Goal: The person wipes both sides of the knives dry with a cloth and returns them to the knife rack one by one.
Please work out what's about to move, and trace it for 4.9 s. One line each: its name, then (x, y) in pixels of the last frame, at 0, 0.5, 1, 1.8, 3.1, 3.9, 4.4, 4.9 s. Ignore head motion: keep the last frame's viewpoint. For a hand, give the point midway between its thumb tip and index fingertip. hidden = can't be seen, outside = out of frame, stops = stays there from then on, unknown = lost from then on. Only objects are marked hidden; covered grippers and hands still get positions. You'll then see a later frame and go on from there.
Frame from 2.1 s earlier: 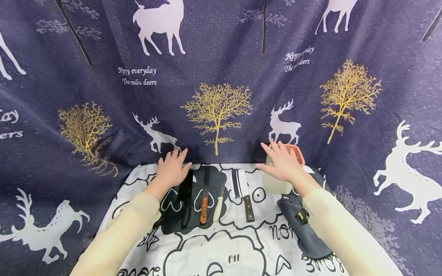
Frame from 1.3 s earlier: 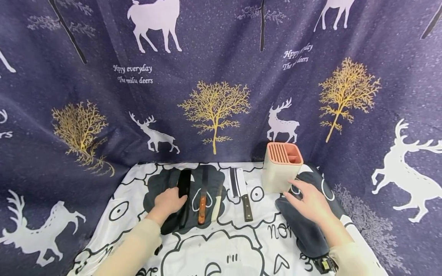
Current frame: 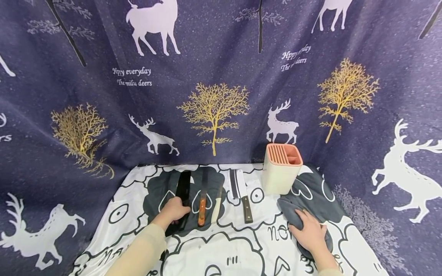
black wide-bladed kitchen knife: (184, 196) (184, 196) (184, 196) (184, 197) (194, 200) (212, 198) (214, 202) (217, 204)
dark gray cloth: (303, 228) (303, 228) (303, 228) (302, 227) (298, 189) (231, 177) (216, 195) (218, 192)
left hand: (183, 211) (184, 212) (186, 210) (188, 207) (201, 216) (219, 216) (220, 217) (222, 223)
right hand: (293, 219) (293, 219) (293, 219) (297, 221) (302, 182) (234, 178) (213, 196) (216, 195)

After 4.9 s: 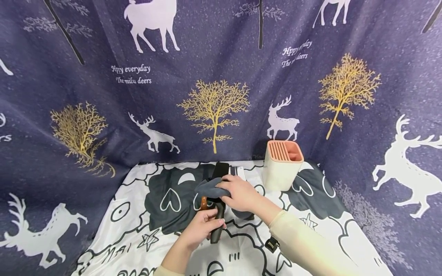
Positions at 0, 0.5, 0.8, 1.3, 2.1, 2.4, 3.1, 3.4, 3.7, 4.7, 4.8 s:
black wide-bladed kitchen knife: (218, 202) (219, 202) (221, 201) (220, 201) (216, 200) (214, 200) (214, 202) (213, 203) (212, 206) stops
dark gray cloth: (220, 190) (224, 182) (226, 176) (223, 178) (215, 191) (212, 194) (213, 194) (212, 196) stops
left hand: (224, 220) (225, 224) (227, 225) (228, 222) (224, 213) (220, 213) (216, 211) (215, 211) (214, 216) (212, 218) (211, 219)
right hand: (217, 192) (222, 183) (225, 177) (220, 178) (214, 192) (211, 196) (211, 196) (211, 199) stops

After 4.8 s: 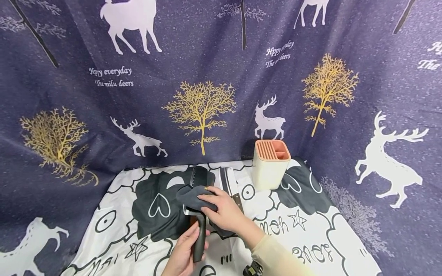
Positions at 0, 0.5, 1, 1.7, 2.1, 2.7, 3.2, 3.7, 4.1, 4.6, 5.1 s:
black wide-bladed kitchen knife: (198, 209) (198, 209) (198, 204) (199, 199) (203, 199) (198, 202) (198, 204) (200, 201) (204, 200) (204, 199) (203, 204)
dark gray cloth: (200, 201) (200, 202) (199, 196) (204, 185) (210, 176) (200, 190) (196, 199) (203, 187) (214, 176) (207, 183) (197, 201)
left hand: (201, 223) (200, 221) (199, 213) (200, 211) (204, 215) (201, 215) (201, 214) (203, 213) stops
right hand: (198, 203) (199, 206) (200, 200) (204, 186) (208, 177) (199, 193) (194, 203) (200, 189) (211, 178) (206, 184) (198, 202)

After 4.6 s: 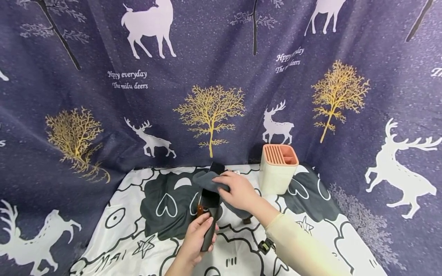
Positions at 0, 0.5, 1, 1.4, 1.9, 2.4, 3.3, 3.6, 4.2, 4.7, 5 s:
black wide-bladed kitchen knife: (211, 200) (210, 205) (214, 204) (217, 205) (212, 200) (208, 195) (212, 191) (212, 194) (210, 195) stops
dark gray cloth: (215, 184) (205, 201) (220, 181) (227, 175) (235, 197) (237, 208) (223, 206) (223, 210) (226, 221) (225, 227) (225, 220)
left hand: (213, 216) (213, 215) (217, 221) (219, 222) (212, 211) (209, 206) (215, 206) stops
right hand: (214, 185) (206, 203) (217, 181) (224, 175) (231, 188) (233, 205) (216, 205) (216, 210) (220, 228) (219, 232) (221, 224)

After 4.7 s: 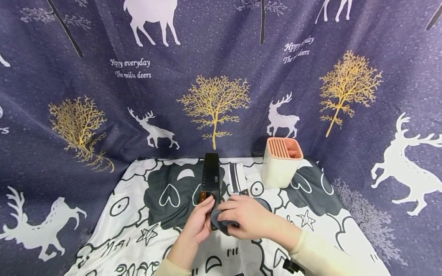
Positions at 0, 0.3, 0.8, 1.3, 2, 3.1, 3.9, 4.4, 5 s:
dark gray cloth: (227, 220) (228, 213) (239, 196) (229, 202) (227, 221) (225, 206) (233, 211) (227, 200) (226, 215)
right hand: (222, 225) (223, 217) (227, 199) (219, 206) (220, 227) (215, 205) (223, 207) (219, 194) (216, 212)

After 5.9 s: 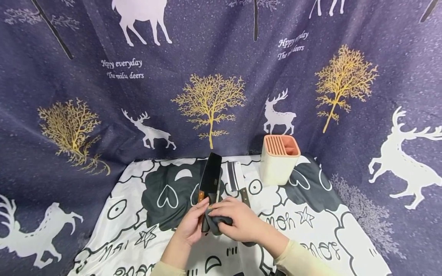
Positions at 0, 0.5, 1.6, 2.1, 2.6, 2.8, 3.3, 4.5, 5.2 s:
black wide-bladed kitchen knife: (209, 188) (213, 184) (224, 194) (222, 193) (220, 194) (220, 196) (221, 195) (223, 197) (227, 198)
dark gray cloth: (222, 223) (231, 222) (236, 227) (237, 229) (247, 230) (257, 213) (242, 176) (226, 188) (238, 176)
left hand: (208, 201) (212, 199) (218, 205) (215, 204) (213, 203) (211, 203) (215, 205) (216, 205) (217, 209)
right hand: (213, 219) (221, 200) (229, 200) (231, 203) (241, 202) (251, 189) (235, 169) (218, 186) (230, 171)

